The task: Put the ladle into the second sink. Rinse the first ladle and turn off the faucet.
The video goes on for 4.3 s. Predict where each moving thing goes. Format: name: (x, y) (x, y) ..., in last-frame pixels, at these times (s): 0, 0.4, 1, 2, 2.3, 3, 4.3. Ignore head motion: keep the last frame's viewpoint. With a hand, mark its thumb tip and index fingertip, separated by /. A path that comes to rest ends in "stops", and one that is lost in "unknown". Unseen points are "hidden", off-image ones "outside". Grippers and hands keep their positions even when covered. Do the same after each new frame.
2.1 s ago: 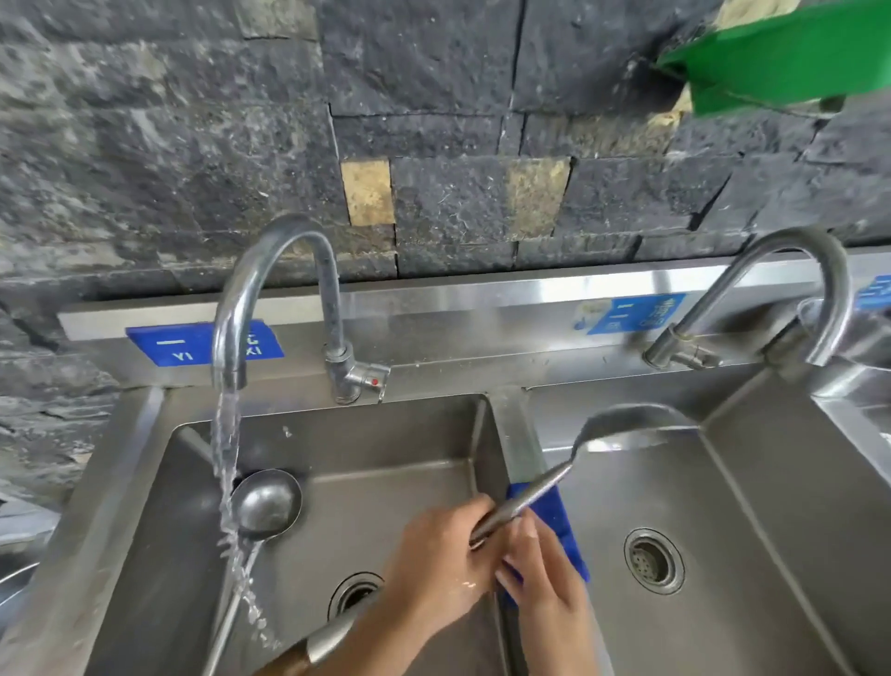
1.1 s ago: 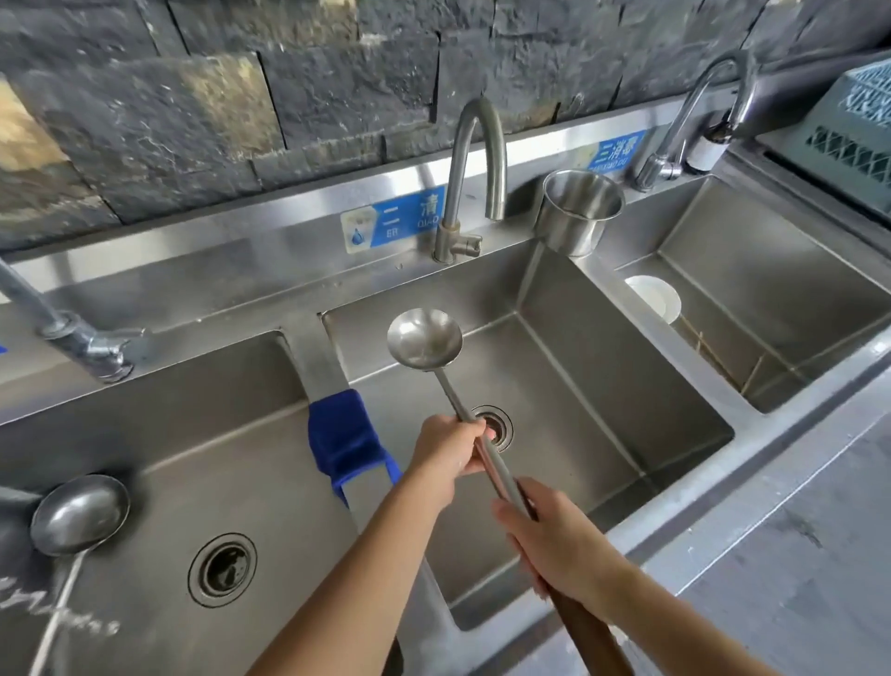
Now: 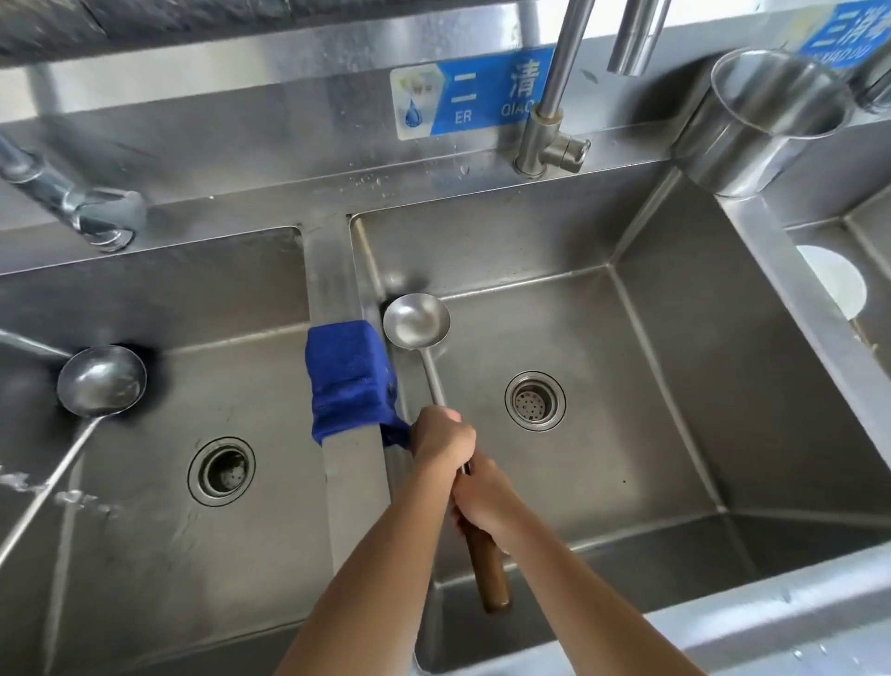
steel ladle with wooden handle: (444, 425) (444, 427) (433, 474) hidden hidden hidden hidden
steel ladle with dark wooden handle: (42, 495) (42, 495) (42, 495) (42, 495) (26, 512) outside outside
left hand: (453, 437)/(460, 435) (462, 445)/(463, 443) (397, 333)/(402, 318) (73, 486)/(77, 467) (70, 463)/(80, 472) outside outside
right hand: (461, 480)/(444, 476) (458, 485)/(446, 493) (415, 345)/(412, 329) (91, 470)/(85, 475) (80, 482)/(75, 483) (103, 466)/(123, 460) (85, 499)/(42, 456)

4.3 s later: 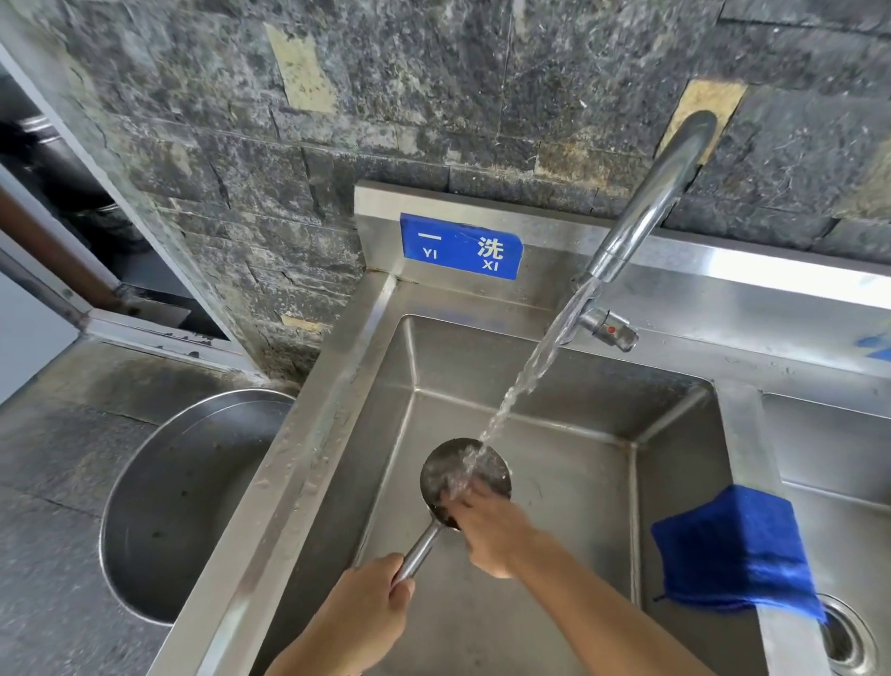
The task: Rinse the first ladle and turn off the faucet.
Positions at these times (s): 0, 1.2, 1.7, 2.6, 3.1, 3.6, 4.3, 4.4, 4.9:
steel ladle with dark wooden handle: (404, 571) (387, 568) (382, 565) (374, 565) (383, 559) (404, 545) (444, 496) (441, 490) (436, 457)
left hand: (410, 572)/(395, 589) (394, 548)/(399, 557) (401, 552)/(397, 540) (385, 554)/(359, 589) (391, 545)/(364, 577) (412, 533)/(387, 551) (471, 492)/(437, 514) (461, 492)/(423, 516) (505, 444)/(471, 453)
right hand: (470, 527)/(448, 473) (490, 496)/(475, 486) (495, 461)/(488, 465) (426, 467)/(432, 475) (451, 463)/(455, 472) (481, 458)/(477, 474) (512, 434)/(498, 435) (543, 422)/(529, 424) (535, 421)/(524, 416)

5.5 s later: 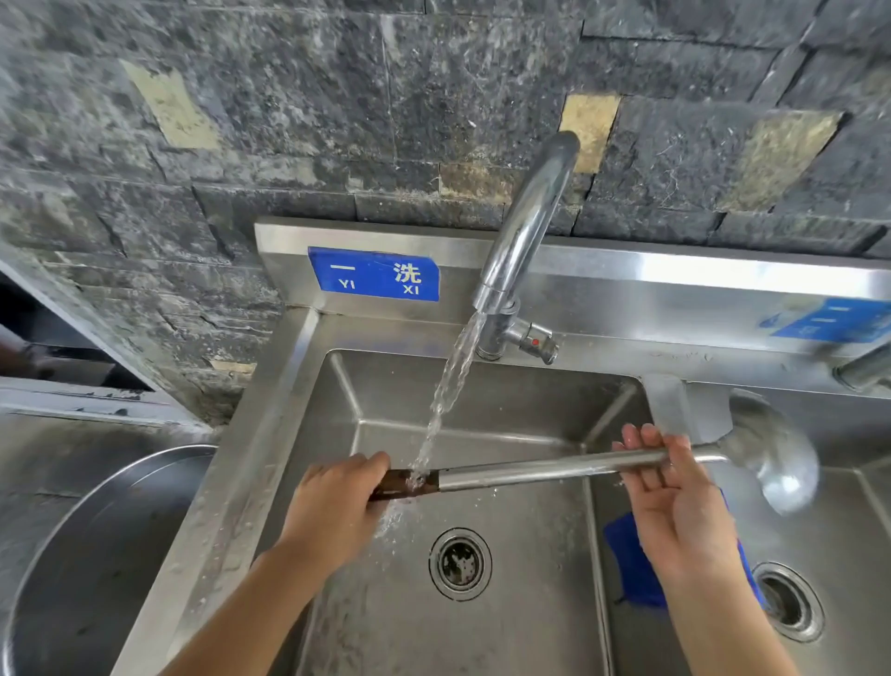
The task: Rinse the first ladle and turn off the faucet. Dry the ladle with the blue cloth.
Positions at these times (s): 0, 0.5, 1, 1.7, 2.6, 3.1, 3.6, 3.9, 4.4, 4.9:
steel ladle with dark wooden handle: (571, 467) (617, 499) (342, 530) (417, 545) (382, 546) (382, 552) (434, 568) (483, 545) (559, 571) (600, 583)
blue cloth: (640, 560) (640, 560) (640, 560) (640, 560) (640, 560) (640, 560) (640, 560) (640, 560) (758, 556) (870, 567)
left hand: (386, 491)/(385, 483) (494, 502)/(482, 490) (429, 507)/(413, 510) (431, 526)/(421, 581) (388, 521)/(394, 580) (392, 527)/(394, 590) (436, 550)/(431, 615) (489, 541)/(472, 579) (560, 556)/(570, 609) (607, 563)/(619, 602)
right hand: (672, 437)/(653, 432) (729, 476)/(704, 474) (456, 488)/(433, 489) (559, 326)/(556, 343) (535, 318)/(521, 331) (535, 311)/(529, 332) (635, 388)/(662, 385) (682, 508)/(743, 499) (676, 520)/(687, 527) (775, 523)/(752, 537)

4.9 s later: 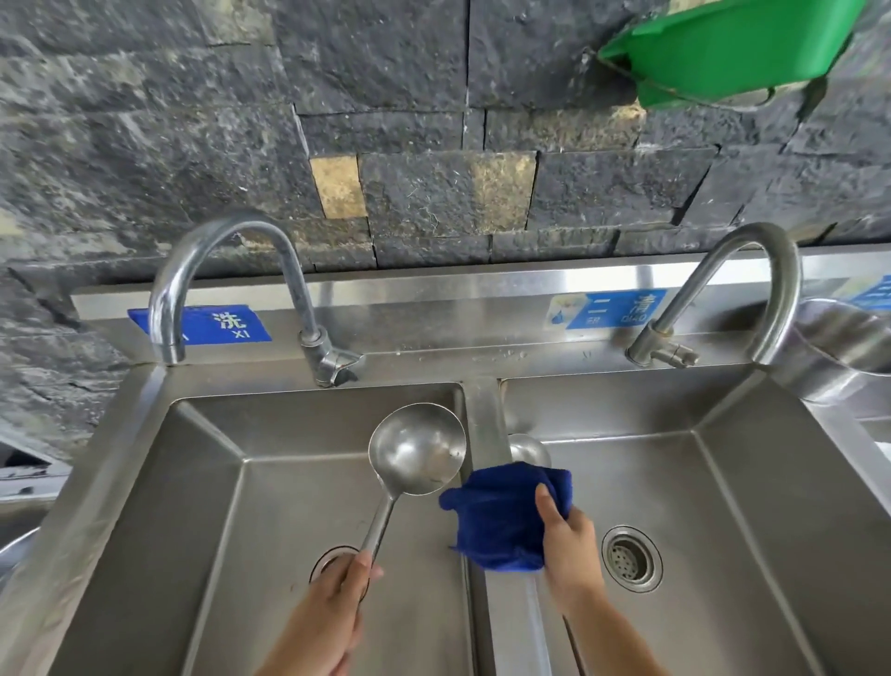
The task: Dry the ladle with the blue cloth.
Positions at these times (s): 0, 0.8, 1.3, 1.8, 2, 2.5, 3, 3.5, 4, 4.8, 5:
steel ladle with dark wooden handle: (361, 571) (341, 572) (342, 597) (332, 628) (337, 619) (320, 597) (284, 590) (316, 571) (301, 562) (323, 572) (315, 550)
blue cloth: (507, 516) (414, 435) (387, 455) (382, 505) (383, 473) (372, 483) (397, 462) (335, 455) (342, 428) (397, 430) (372, 441)
left hand: (366, 553)/(380, 585) (352, 567)/(346, 592) (348, 592)/(356, 620) (338, 627)/(346, 654) (343, 614)/(358, 639) (333, 579)/(344, 600) (310, 587)/(299, 599) (318, 558)/(314, 589) (311, 545)/(302, 563) (330, 564)/(312, 542) (328, 540)/(327, 558)
right hand: (537, 491)/(527, 506) (365, 468)/(384, 425) (340, 492)/(373, 436) (337, 533)/(359, 490) (324, 508)/(371, 446) (341, 505)/(350, 476) (471, 412)/(442, 407) (318, 475)/(322, 474) (384, 408)/(368, 391) (399, 399)/(379, 427) (405, 392)/(375, 423)

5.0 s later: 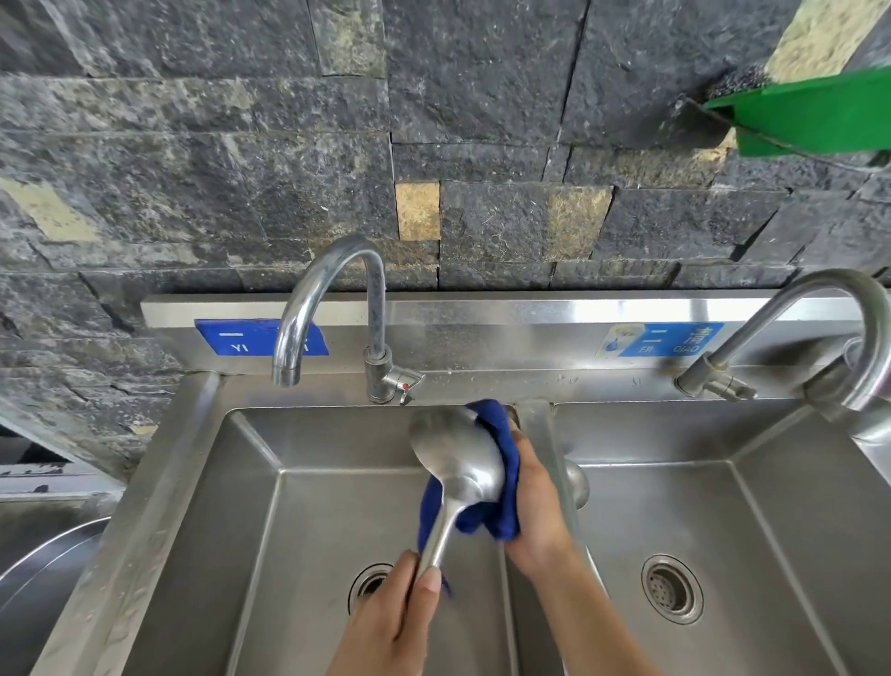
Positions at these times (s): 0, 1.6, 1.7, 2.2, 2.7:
steel ladle with dark wooden handle: (422, 578) (484, 576) (475, 577) (493, 566) (524, 554)
blue cloth: (490, 474) (506, 464) (485, 489) (505, 465) (531, 488)
left hand: (433, 569)/(435, 587) (477, 615)/(475, 628) (480, 588)/(488, 591) (495, 575)/(489, 622) (525, 578)/(542, 603)
right hand: (500, 421)/(465, 450) (520, 414)/(490, 439) (489, 443)/(460, 460) (495, 423)/(489, 432) (520, 468)/(555, 428)

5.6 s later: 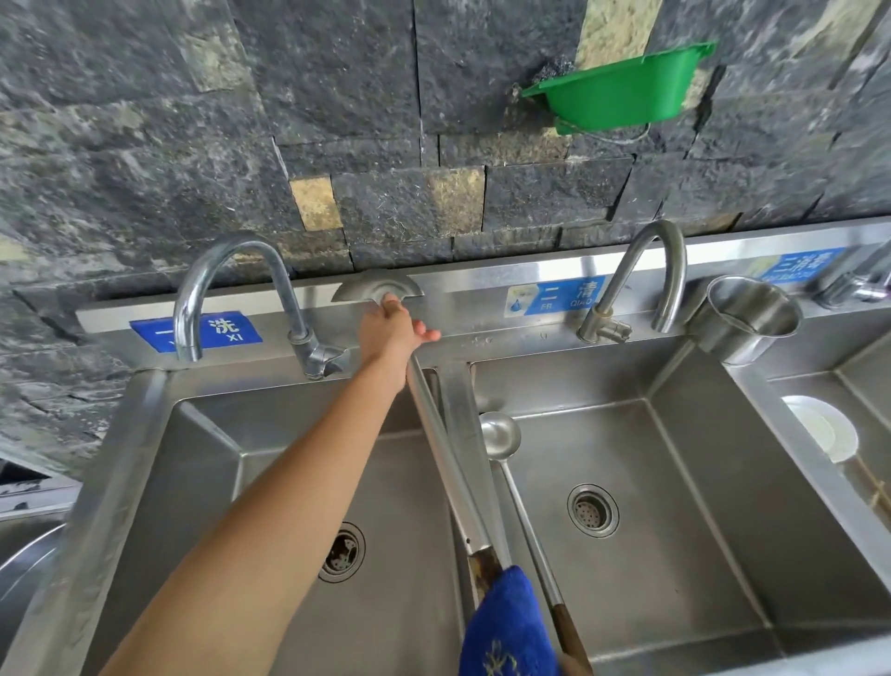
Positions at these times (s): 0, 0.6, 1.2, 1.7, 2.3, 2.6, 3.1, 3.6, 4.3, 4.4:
steel ladle with dark wooden handle: hidden hidden (455, 452) (549, 489) (663, 557) (663, 570) (628, 551) (613, 526) stops
blue cloth: hidden hidden hidden (707, 656) outside (784, 656) (707, 603) (681, 570) (682, 584) (685, 585)

